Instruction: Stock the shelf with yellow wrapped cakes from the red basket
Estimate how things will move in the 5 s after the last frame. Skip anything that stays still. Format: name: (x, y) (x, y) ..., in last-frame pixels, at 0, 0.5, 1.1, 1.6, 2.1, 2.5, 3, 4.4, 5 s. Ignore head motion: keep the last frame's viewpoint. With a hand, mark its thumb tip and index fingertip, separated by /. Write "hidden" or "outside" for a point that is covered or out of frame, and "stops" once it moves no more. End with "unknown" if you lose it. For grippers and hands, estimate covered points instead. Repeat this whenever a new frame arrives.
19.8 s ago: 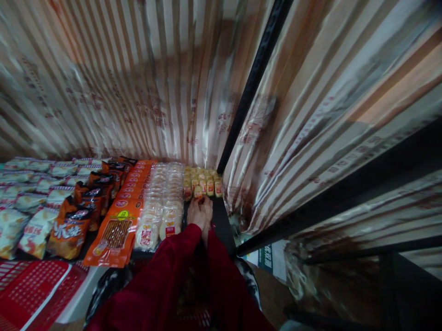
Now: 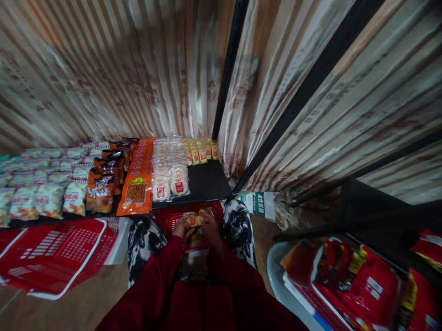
yellow wrapped cake: (195, 221) (201, 220) (204, 213) (207, 191) (210, 180) (213, 174) (213, 167) (212, 155) (211, 154)
left hand: (190, 227)/(189, 216) (200, 224)/(197, 220) (208, 221)/(202, 213) (209, 200)/(205, 194) (209, 187)/(207, 183) (211, 180)/(211, 177) (211, 173)/(211, 169) (210, 163)/(208, 161) (209, 164)/(206, 161)

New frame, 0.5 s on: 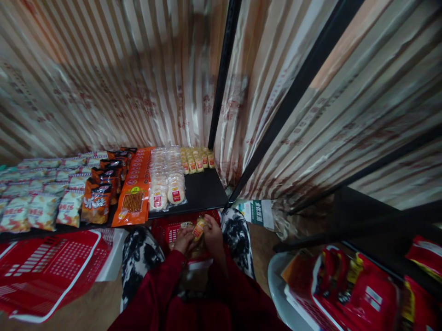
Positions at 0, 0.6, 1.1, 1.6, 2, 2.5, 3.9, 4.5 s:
yellow wrapped cake: (198, 230) (201, 222) (203, 200) (206, 188) (209, 182) (210, 175) (208, 163) (207, 163)
left hand: (197, 234)/(194, 229) (204, 230)/(199, 222) (206, 208)/(201, 202) (205, 196)/(203, 191) (207, 188)/(208, 185) (208, 181)/(207, 177) (206, 171)/(204, 169) (206, 172)/(202, 170)
right hand: (206, 225)/(204, 216) (206, 218)/(205, 208) (210, 209)/(206, 201) (210, 198)/(209, 190) (212, 191)/(211, 182) (211, 183)/(212, 176) (210, 172)/(211, 167) (208, 173)/(207, 167)

